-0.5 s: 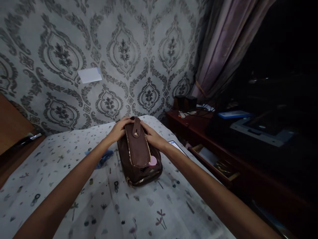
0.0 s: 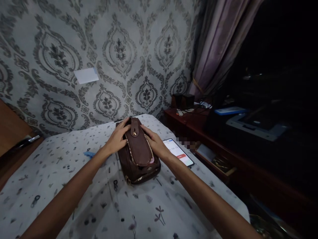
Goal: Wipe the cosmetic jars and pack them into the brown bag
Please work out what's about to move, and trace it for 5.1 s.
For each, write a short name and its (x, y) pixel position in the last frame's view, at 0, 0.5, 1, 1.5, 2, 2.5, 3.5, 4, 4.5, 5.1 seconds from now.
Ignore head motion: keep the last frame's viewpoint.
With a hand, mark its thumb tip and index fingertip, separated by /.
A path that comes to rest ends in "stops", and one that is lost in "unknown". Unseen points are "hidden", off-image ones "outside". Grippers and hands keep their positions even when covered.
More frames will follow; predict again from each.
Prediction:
left hand: (130, 136)/(137, 126) (132, 142)/(139, 127) (136, 148)/(139, 130) (145, 163)/(137, 133) (138, 129)/(134, 118) (132, 115)/(129, 118) unknown
right hand: (140, 133)/(138, 124) (154, 139)/(144, 132) (170, 137)/(152, 138) (159, 138)/(150, 136) (147, 146)/(144, 135) (146, 147)/(143, 135) (146, 149)/(143, 136) (146, 149)/(143, 136) (146, 149)/(143, 136) (139, 143)/(142, 127)

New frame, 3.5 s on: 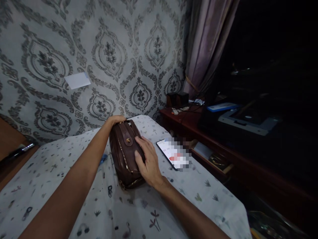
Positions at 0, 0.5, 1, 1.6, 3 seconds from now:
right hand: (136, 152)/(133, 138) (137, 152)/(134, 139) (137, 152)/(134, 139) (130, 146)/(133, 130) (120, 141)/(124, 126)

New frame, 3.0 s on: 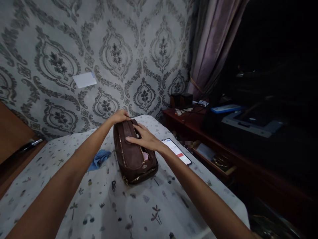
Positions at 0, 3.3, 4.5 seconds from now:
left hand: (131, 120)/(128, 120) (118, 115)/(120, 120) (133, 117)/(131, 120)
right hand: (125, 138)/(129, 124) (130, 147)/(129, 134) (129, 150)/(130, 137)

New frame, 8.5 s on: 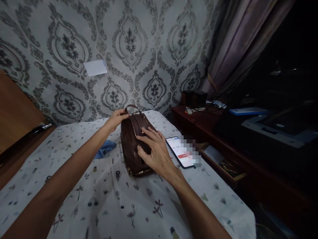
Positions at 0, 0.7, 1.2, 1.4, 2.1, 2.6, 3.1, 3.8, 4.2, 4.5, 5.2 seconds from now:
left hand: (130, 116)/(129, 116) (129, 122)/(130, 118) (128, 117)/(126, 117) (129, 115)/(126, 118) (132, 121)/(131, 121) (145, 116)/(142, 116) (144, 113)/(139, 114) (146, 115)/(140, 115) (148, 118)/(142, 119) (147, 122)/(146, 118) (147, 123)/(147, 120)
right hand: (139, 146)/(135, 138) (139, 146)/(136, 140) (138, 148)/(134, 140) (138, 147)/(134, 140) (138, 148)/(134, 138) (140, 145)/(135, 137) (144, 144)/(147, 132) (140, 146)/(143, 134) (140, 146)/(143, 134) (140, 146)/(145, 134) (142, 148)/(146, 133)

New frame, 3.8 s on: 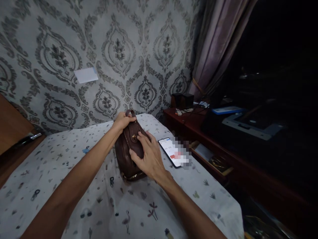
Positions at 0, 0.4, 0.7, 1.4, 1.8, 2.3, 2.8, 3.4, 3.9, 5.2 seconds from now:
left hand: (137, 119)/(132, 119) (138, 122)/(133, 122) (138, 125)/(136, 121) (137, 127)/(138, 123) (137, 121)/(133, 123) (140, 122)/(135, 124) (123, 125)/(117, 128) (123, 128)/(116, 132) (142, 153)/(147, 146) (134, 159)/(145, 155)
right hand: (132, 149)/(135, 138) (132, 149)/(135, 137) (132, 149)/(136, 137) (134, 150)/(137, 136) (139, 153)/(136, 144) (138, 152)/(138, 140) (134, 157)/(133, 144) (133, 158)/(133, 145) (150, 143)/(148, 137) (142, 156)/(149, 136)

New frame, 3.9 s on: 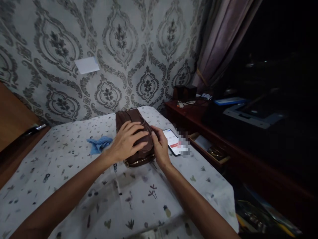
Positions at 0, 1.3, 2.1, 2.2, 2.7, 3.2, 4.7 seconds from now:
left hand: (145, 140)/(150, 134) (137, 147)/(148, 142) (142, 152)/(147, 144) (141, 150)/(146, 144) (144, 127)/(145, 117) unknown
right hand: (152, 132)/(150, 127) (145, 143)/(151, 125) (149, 142)/(152, 126) (152, 141)/(151, 126) (147, 143)/(153, 126) (147, 144)/(145, 132) (147, 148)/(135, 142)

